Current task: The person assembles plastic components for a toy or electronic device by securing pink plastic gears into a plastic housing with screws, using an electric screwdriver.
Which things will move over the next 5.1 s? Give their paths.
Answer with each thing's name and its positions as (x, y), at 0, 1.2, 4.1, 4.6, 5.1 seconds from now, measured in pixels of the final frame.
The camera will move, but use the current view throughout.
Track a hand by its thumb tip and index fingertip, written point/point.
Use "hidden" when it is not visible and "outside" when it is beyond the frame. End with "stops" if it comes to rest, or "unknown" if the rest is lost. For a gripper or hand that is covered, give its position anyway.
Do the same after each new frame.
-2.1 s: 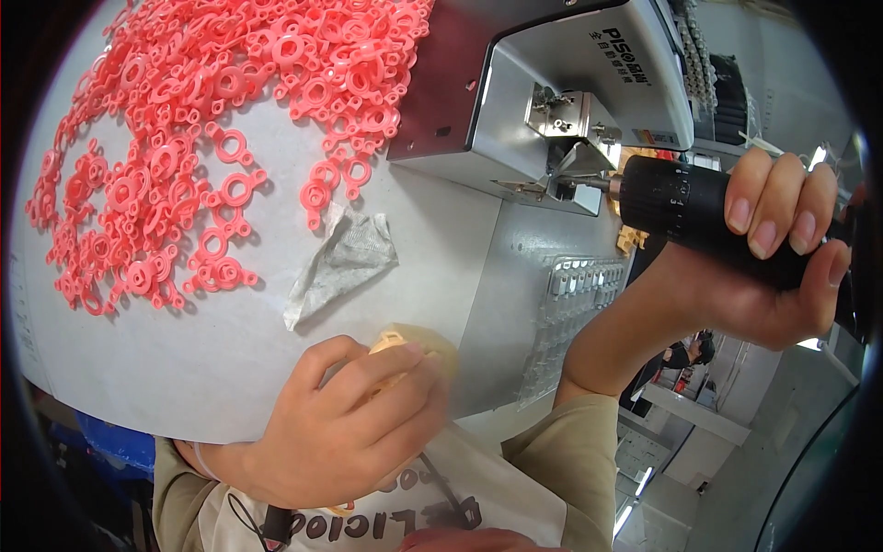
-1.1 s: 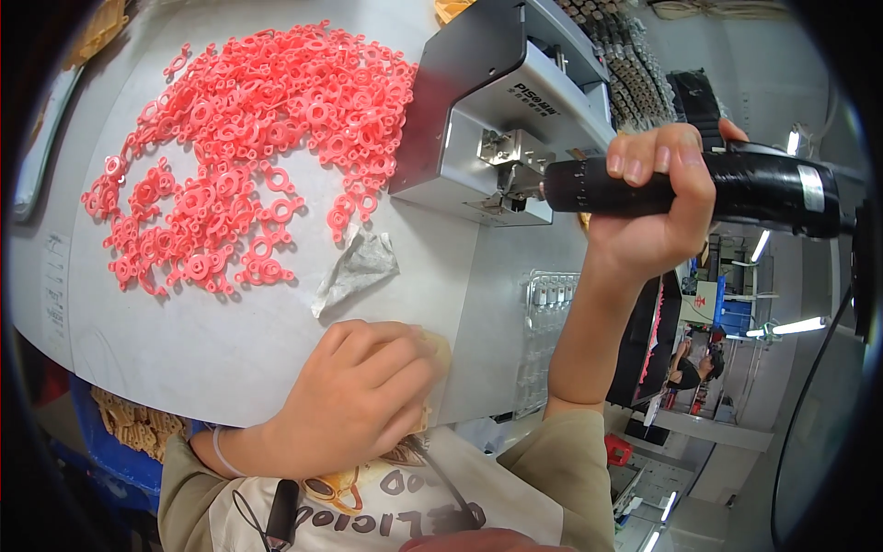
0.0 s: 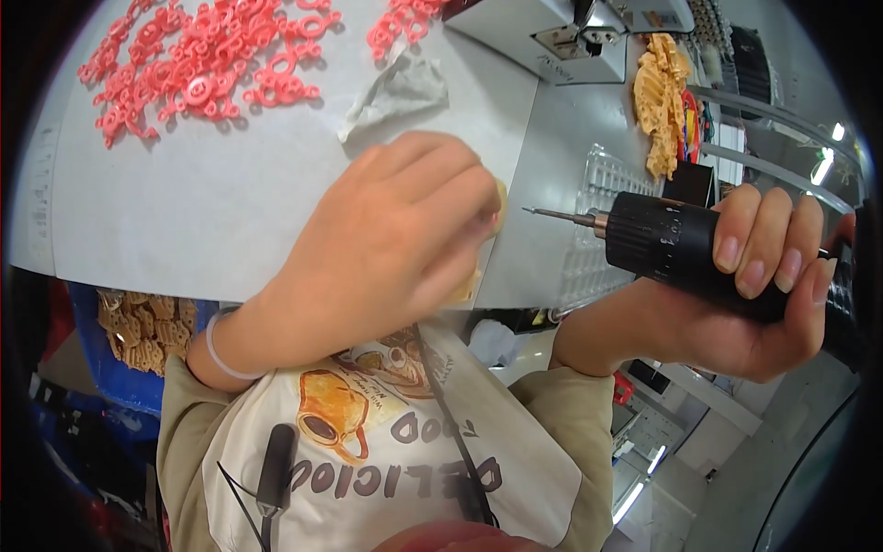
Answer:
black electric screwdriver: (731, 259) (669, 285) hidden hidden hidden
left hand: (460, 236)/(474, 212) (456, 236)/(479, 217) (459, 261)/(490, 229) (463, 252)/(486, 228) (470, 238)/(485, 219)
right hand: (814, 269)/(826, 181) (738, 346)/(715, 326) unknown

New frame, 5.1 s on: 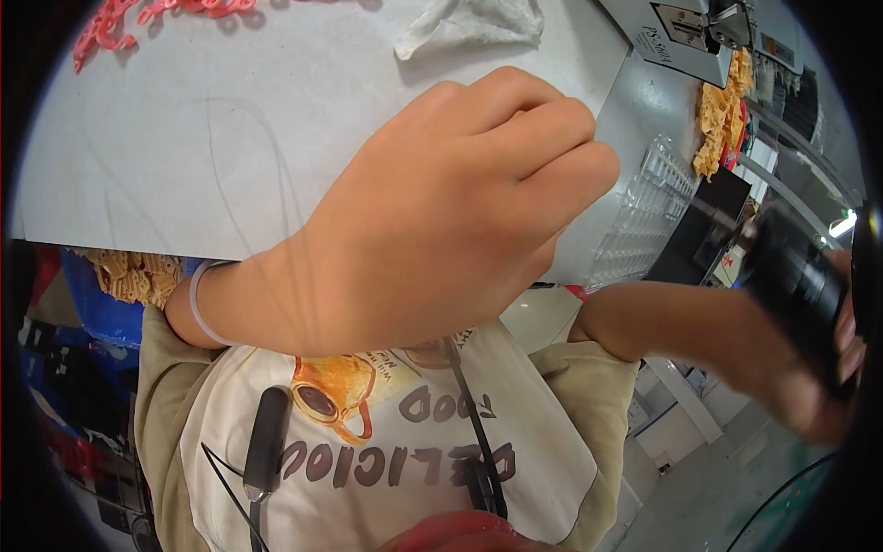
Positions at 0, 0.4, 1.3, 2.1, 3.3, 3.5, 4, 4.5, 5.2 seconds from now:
black electric screwdriver: hidden (757, 295) (722, 332) (705, 341) (733, 216) (702, 175) (706, 165) (664, 124) (629, 121)
tan plastic housing: hidden hidden hidden hidden (488, 261) (519, 229) hidden hidden hidden
left hand: (529, 199)/(558, 183) (520, 198)/(561, 189) (515, 198)/(556, 189) (508, 206)/(559, 191) (540, 181)/(533, 151) (522, 241)/(570, 177) unknown

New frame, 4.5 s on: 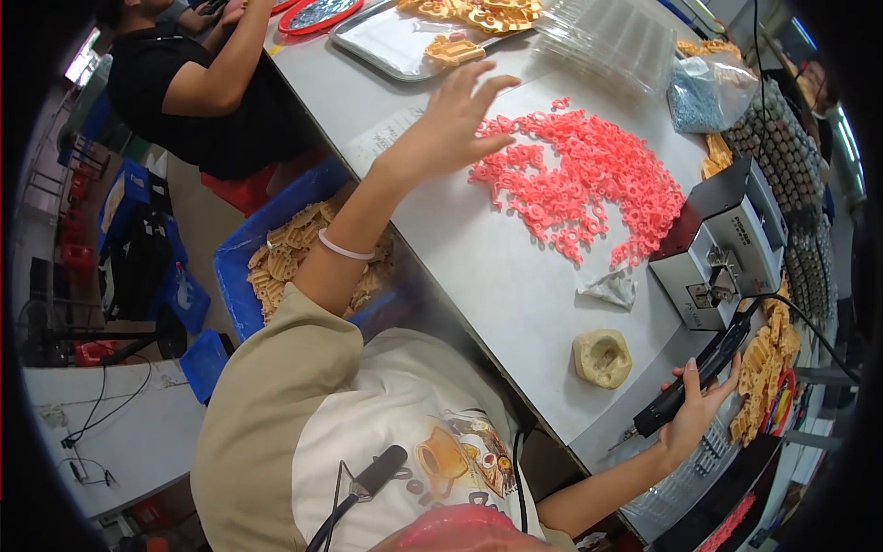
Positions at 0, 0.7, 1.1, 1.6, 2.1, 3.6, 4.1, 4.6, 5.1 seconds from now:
black electric screwdriver: (697, 375) (676, 375) stops
tan plastic housing: hidden hidden hidden hidden (756, 345) (571, 357) (579, 369) (581, 378) (581, 380)
left hand: (511, 140)/(516, 83) (571, 256)/(613, 222) (528, 356)/(560, 359) (517, 351)/(545, 362) (519, 367)/(541, 379) (552, 399)/(626, 341) (559, 412)/(626, 351) (566, 407)/(627, 352) (564, 418)/(627, 353)
right hand: (694, 361)/(735, 353) (678, 371)/(714, 350) (718, 455)/(744, 436) (767, 374)/(787, 367) (749, 346)/(758, 339) (568, 410)/(593, 380) (622, 422)/(634, 404) (675, 276)/(677, 258) (759, 353)/(762, 334)

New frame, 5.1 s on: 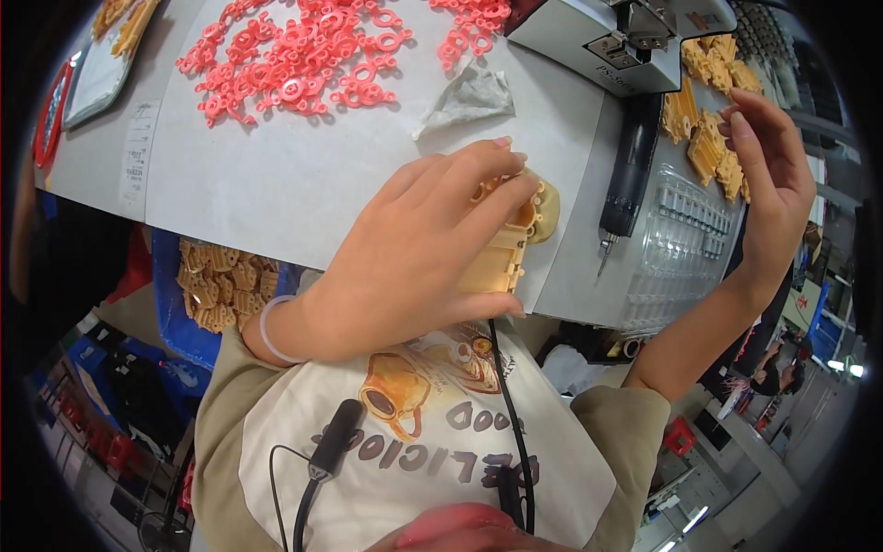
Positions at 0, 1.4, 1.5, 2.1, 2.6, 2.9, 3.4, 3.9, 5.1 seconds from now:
tan plastic housing: (502, 237) (473, 223) (473, 222) (486, 222) (500, 237) (515, 252) (516, 252) (506, 225) (506, 225)
small silver motor: hidden (714, 249) (712, 246) (633, 254) (520, 208) (533, 210) (547, 209) (540, 203) hidden
left hand: (503, 302)/(540, 185) (490, 295)/(519, 180) (491, 294)/(519, 180) (504, 297)/(531, 165) (510, 285)/(540, 162) (522, 289)/(537, 179) (518, 285)/(517, 189) (242, 93)/(228, 69) (516, 306)/(545, 303)
right hand: (745, 120)/(737, 92) (701, 240)/(709, 229) (700, 238)/(709, 230) (623, 255)/(652, 222) (532, 224)/(545, 217) (543, 222)/(558, 220) (544, 223)/(549, 207) (577, 247)/(581, 222) (577, 283)/(596, 254)

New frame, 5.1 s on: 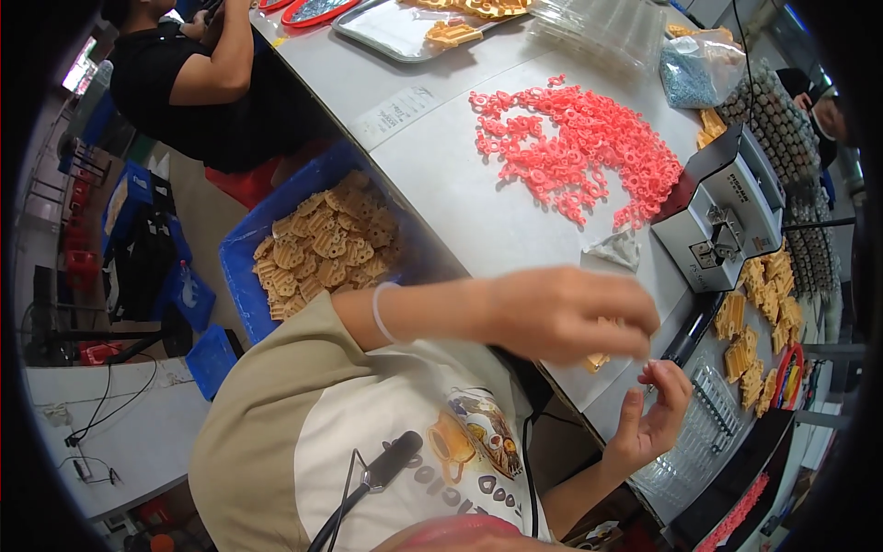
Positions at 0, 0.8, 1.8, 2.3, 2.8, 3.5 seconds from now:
pink plastic ring piece: (646, 364) (660, 387) (628, 325) stops
left hand: (612, 354)/(633, 350) (602, 374)/(623, 375) (587, 340)/(623, 310) (583, 340)/(619, 311) (586, 338)/(621, 309) (607, 325)/(631, 313)
right hand: (631, 386)/(652, 367) (662, 389)/(667, 387) (622, 329)/(634, 318) (608, 338)/(632, 325) (605, 340)/(629, 333) (691, 329)/(717, 329)

